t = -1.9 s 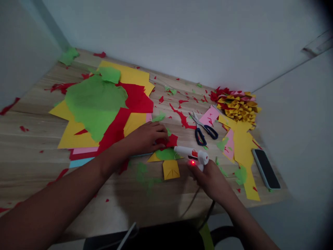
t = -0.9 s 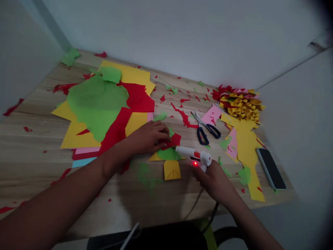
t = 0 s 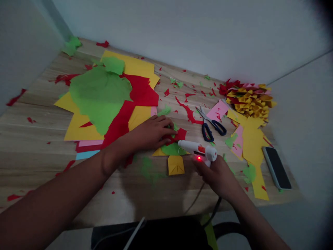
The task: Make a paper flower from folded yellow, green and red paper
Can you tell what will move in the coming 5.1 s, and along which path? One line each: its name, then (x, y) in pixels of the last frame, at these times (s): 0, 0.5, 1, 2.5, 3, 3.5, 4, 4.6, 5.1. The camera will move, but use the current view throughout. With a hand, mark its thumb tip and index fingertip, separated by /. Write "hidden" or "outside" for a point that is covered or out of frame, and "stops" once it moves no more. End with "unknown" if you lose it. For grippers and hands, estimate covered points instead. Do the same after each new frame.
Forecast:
white hot glue gun: (200, 151) (199, 150) (236, 147) (195, 124) (196, 124) (194, 126) (202, 123) (232, 125) (206, 116)
left hand: (171, 140)/(176, 135) (170, 140)/(177, 137) (170, 140)/(175, 135) (168, 139)/(171, 137) (167, 140)/(174, 144) (165, 140)/(175, 145) (167, 137)/(177, 137) (173, 154)/(180, 149) (157, 134)/(139, 139)
right hand: (192, 156)/(196, 166) (192, 158)/(196, 168) (218, 149)/(211, 151) (181, 134)/(186, 129) (180, 134)/(187, 128) (186, 132)/(189, 128) (191, 129)/(195, 126) (214, 126)/(214, 127) (184, 135)/(181, 121)

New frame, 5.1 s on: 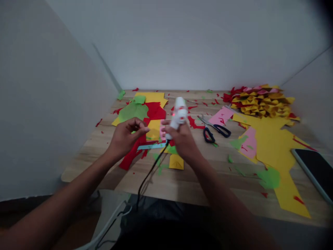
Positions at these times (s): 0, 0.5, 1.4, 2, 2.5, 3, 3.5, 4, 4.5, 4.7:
white hot glue gun: (179, 116) (65, 127) (96, 138) (153, 125) (210, 137) (199, 140) (192, 141) (200, 131) (123, 123) (101, 127)
yellow, green and red paper flower: (175, 154) (175, 154) (175, 154) (175, 154) (177, 147) (176, 149) (174, 149) (171, 144) (165, 146) (165, 146)
left hand: (149, 126)/(143, 131) (78, 141)/(71, 140) (96, 140)/(88, 136) (142, 141)/(136, 127) (176, 148)/(173, 141) (175, 148)/(175, 144) (174, 147)/(174, 146) (172, 142)/(173, 139) (129, 138)/(126, 135) (108, 140)/(104, 143)
right hand: (165, 127)/(166, 121) (96, 160)/(92, 143) (181, 144)/(178, 140) (135, 141)/(137, 137) (200, 145)/(199, 146) (192, 143)/(194, 151) (188, 145)/(193, 154) (194, 136)/(192, 133) (110, 135)/(122, 123) (132, 144)/(134, 133)

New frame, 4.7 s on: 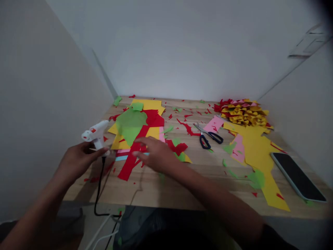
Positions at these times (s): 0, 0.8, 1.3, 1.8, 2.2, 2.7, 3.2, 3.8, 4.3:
white hot glue gun: (97, 133) (95, 142) stops
dark-handled scissors: (207, 135) (204, 134) (221, 153) (208, 158) (208, 163) (202, 171) (199, 171) stops
left hand: (108, 148)/(101, 151) (116, 138)/(113, 140) (178, 168)/(180, 160) (178, 174)/(180, 163) (174, 174)/(179, 162) (172, 176)/(177, 164) stops
right hand: (135, 151)/(136, 140) (203, 138)/(206, 130) (213, 159)/(214, 157) (200, 164)/(200, 162) (199, 168)/(203, 170) (204, 174)/(198, 170) (202, 174)/(198, 170) stops

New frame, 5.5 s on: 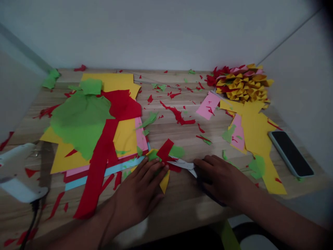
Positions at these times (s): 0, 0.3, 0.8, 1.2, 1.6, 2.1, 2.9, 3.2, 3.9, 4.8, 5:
dark-handled scissors: (195, 172) (192, 169) (191, 168) (191, 167) (193, 164) (193, 167) (192, 166) (192, 166) (191, 164) (229, 130) (219, 119)
left hand: (162, 192)/(168, 170) (163, 193)/(169, 171) (164, 193)/(169, 170) (163, 193)/(169, 170) (163, 193)/(169, 170) (162, 192)/(169, 170) (164, 193)/(169, 171) (164, 194)/(169, 170) (162, 193)/(169, 170) (168, 179)/(171, 168) (177, 182)/(177, 164)
right hand: (200, 179)/(193, 167) (201, 174)/(191, 164) (202, 173)/(190, 164) (202, 170)/(190, 162) (203, 169)/(191, 161) (203, 172)/(191, 164) (203, 169)/(191, 162) (202, 168)/(192, 163) (201, 168)/(191, 163) (225, 130)/(227, 120) (219, 122)/(225, 110)

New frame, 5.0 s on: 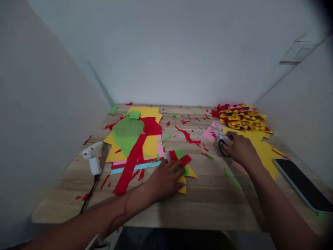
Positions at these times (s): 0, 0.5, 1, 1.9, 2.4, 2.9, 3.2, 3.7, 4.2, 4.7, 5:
dark-handled scissors: (222, 141) (209, 140) (214, 141) stops
long folded red paper sheet: (131, 162) (131, 162) (130, 157) (133, 158) (131, 158) (155, 141) (156, 138) (158, 138) (159, 138) (162, 145) (158, 152)
left hand: (185, 183)/(186, 171) (138, 143)/(137, 137) (136, 135)/(135, 133) (151, 138)/(151, 134) (142, 137)/(139, 136) (165, 137)/(156, 128) (162, 122)/(154, 119) (164, 122)/(156, 121) (163, 124)/(157, 128) (166, 131)/(154, 132) (165, 129)/(158, 130)
right hand: (223, 144)/(228, 134) (209, 144)/(214, 140) (198, 151)/(192, 147) (189, 147)/(188, 142) (191, 145)/(189, 142) (156, 124)/(165, 130) (157, 124)/(167, 130) (162, 119)/(160, 116) (160, 136)/(164, 129) (161, 133)/(156, 124) (159, 134)/(161, 126)

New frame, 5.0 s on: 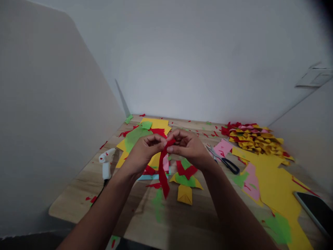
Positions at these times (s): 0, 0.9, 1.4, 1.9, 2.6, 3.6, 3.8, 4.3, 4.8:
dark-handled scissors: (223, 160) (223, 160) (223, 160) (223, 160) (223, 160) (217, 160) (217, 160) outside (153, 247)
long folded red paper sheet: (163, 165) (160, 153) (161, 162) (153, 163) (151, 165) (147, 173) (148, 174) (149, 177) (146, 181)
left hand: (172, 145)/(165, 145) (167, 139)/(163, 141) (166, 145)/(164, 140) (162, 150)/(160, 142) (145, 141)/(148, 139) (143, 175)/(137, 163) (142, 191)/(133, 168) (147, 194)/(144, 181) (144, 203)/(144, 195)
right hand: (166, 150)/(169, 142) (166, 140)/(175, 140) (168, 133)/(174, 128) (155, 141)/(157, 142) (158, 139)/(159, 138) (219, 164)/(221, 159) (217, 163)/(221, 155) outside outside

